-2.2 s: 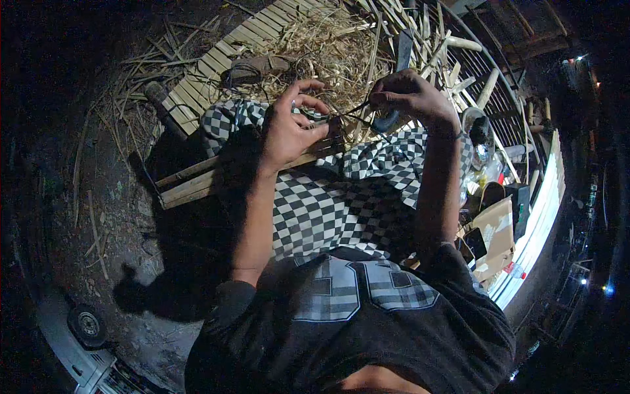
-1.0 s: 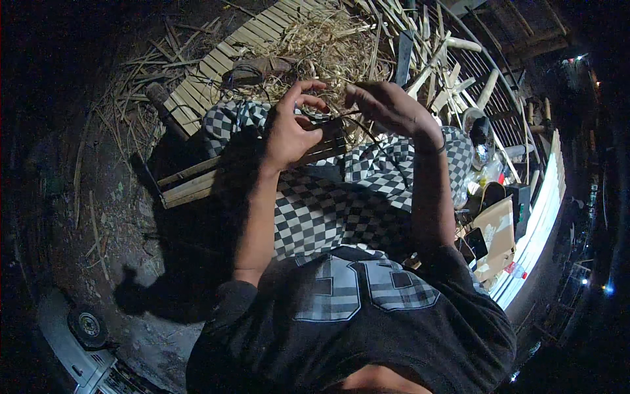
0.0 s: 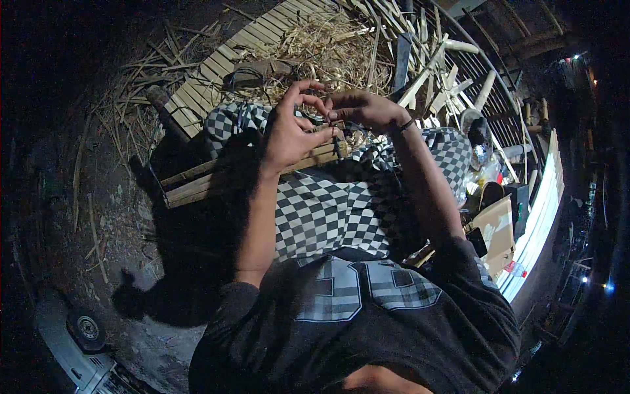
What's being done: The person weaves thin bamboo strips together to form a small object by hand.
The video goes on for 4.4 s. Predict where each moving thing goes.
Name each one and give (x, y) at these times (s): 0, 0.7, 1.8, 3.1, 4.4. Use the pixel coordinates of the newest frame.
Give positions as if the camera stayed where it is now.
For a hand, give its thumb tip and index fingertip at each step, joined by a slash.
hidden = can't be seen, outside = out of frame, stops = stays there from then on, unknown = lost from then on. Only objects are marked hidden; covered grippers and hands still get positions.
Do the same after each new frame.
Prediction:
left hand: (335, 129)/(322, 85) (333, 132)/(318, 83) (330, 136)/(316, 82) (325, 138)/(311, 84) (331, 135)/(315, 84)
right hand: (335, 118)/(323, 113) (338, 132)/(313, 113) (361, 71)/(351, 46) (336, 118)/(335, 117) (324, 142)/(312, 127)

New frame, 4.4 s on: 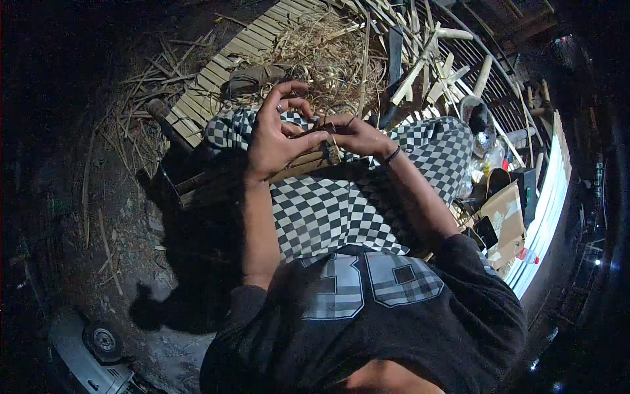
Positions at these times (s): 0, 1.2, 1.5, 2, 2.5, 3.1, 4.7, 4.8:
right hand: (321, 141)/(309, 128) (322, 142)/(306, 122) (337, 132)/(316, 123) (321, 136)/(311, 127) (325, 126)/(320, 124) (323, 119)/(319, 122) (333, 125)/(320, 109) (334, 128)/(320, 110)

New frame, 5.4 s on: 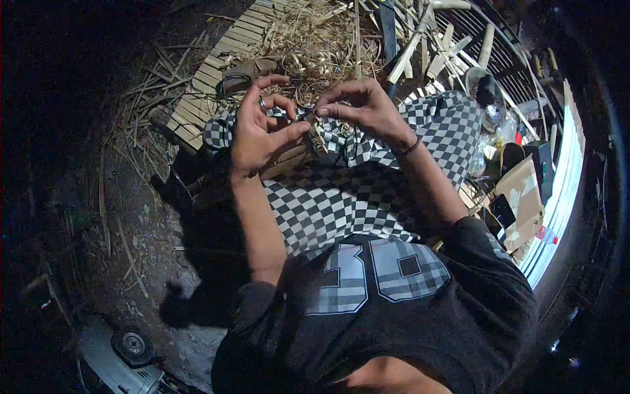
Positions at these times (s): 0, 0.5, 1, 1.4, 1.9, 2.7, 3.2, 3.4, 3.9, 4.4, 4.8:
bamboo slat panel: (226, 180) (223, 182) (223, 185) (266, 169) (266, 168) (266, 171) (254, 176) (254, 179) (227, 181) (243, 176) (245, 178)
thin black cord: (309, 111) (311, 111) (305, 113) (295, 121) (294, 121) (287, 130) (272, 136) (272, 136) (334, 111) (335, 108) (327, 121)
left hand: (307, 125)/(286, 78) (305, 124)/(285, 77) (304, 128)/(284, 80) (297, 131)/(276, 79) (293, 134)/(271, 80) (288, 146)/(268, 86) (271, 149)/(250, 85) (272, 151)/(249, 88) (313, 141)/(302, 97) (329, 137)/(322, 126) (331, 131)/(320, 123)
right hand: (323, 111)/(318, 106) (324, 107)/(321, 104) (318, 108)/(312, 104) (311, 124)/(303, 108) (309, 115)/(314, 108) (310, 98)/(315, 102) (314, 101)/(319, 107) (318, 99)/(322, 104) (325, 86)/(327, 87) (334, 82)/(336, 77) (334, 104)/(323, 81)

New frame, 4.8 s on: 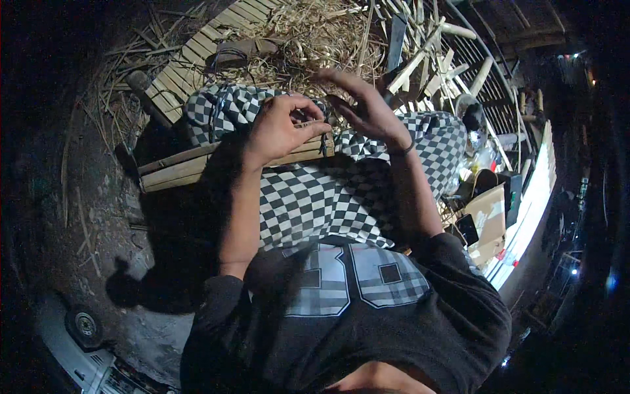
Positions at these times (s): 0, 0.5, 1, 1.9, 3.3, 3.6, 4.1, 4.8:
left hand: (327, 127)/(316, 116) (327, 126)/(318, 113) (326, 124)/(318, 113) (310, 122)/(306, 119) (303, 128)/(298, 118) (302, 128)/(298, 118) (303, 125)/(302, 119) (311, 121)/(306, 119)
right hand: (335, 100)/(328, 75) (335, 104)/(329, 101) (325, 105)/(324, 107) (317, 104)/(316, 104) (321, 103)/(321, 100) (318, 105)/(320, 100) (319, 108)/(320, 104) (321, 112)/(321, 103)

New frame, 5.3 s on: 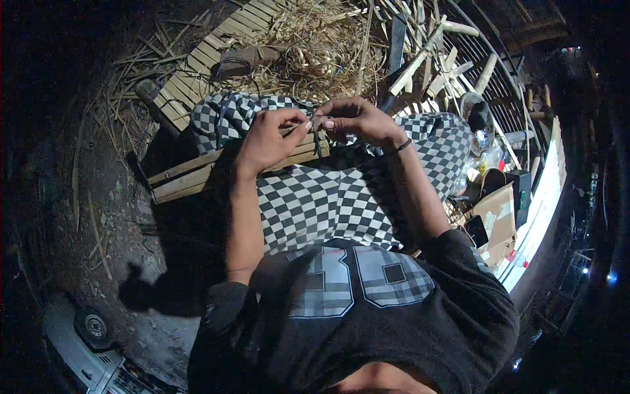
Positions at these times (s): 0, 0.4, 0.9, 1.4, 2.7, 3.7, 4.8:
thin black cord: (315, 126) (312, 124) (312, 119) (313, 118) (312, 118) (313, 114) (315, 107)
right hand: (326, 124)/(318, 116) (326, 129)/(314, 118) (322, 124)/(312, 119) (324, 110)/(318, 110) (321, 117)/(314, 114) (322, 113)/(312, 108) (327, 105)/(324, 103)

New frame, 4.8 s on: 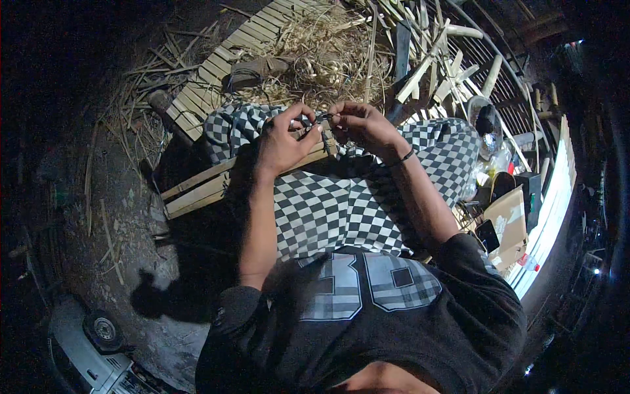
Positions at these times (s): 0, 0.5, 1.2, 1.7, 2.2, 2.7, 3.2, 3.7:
right hand: (337, 114)/(333, 113) (329, 121)/(329, 122) (339, 131)/(338, 127) (346, 129)/(338, 118) (347, 134)/(337, 119) (343, 124)/(338, 115) (343, 120)/(339, 108) (340, 131)/(336, 125)

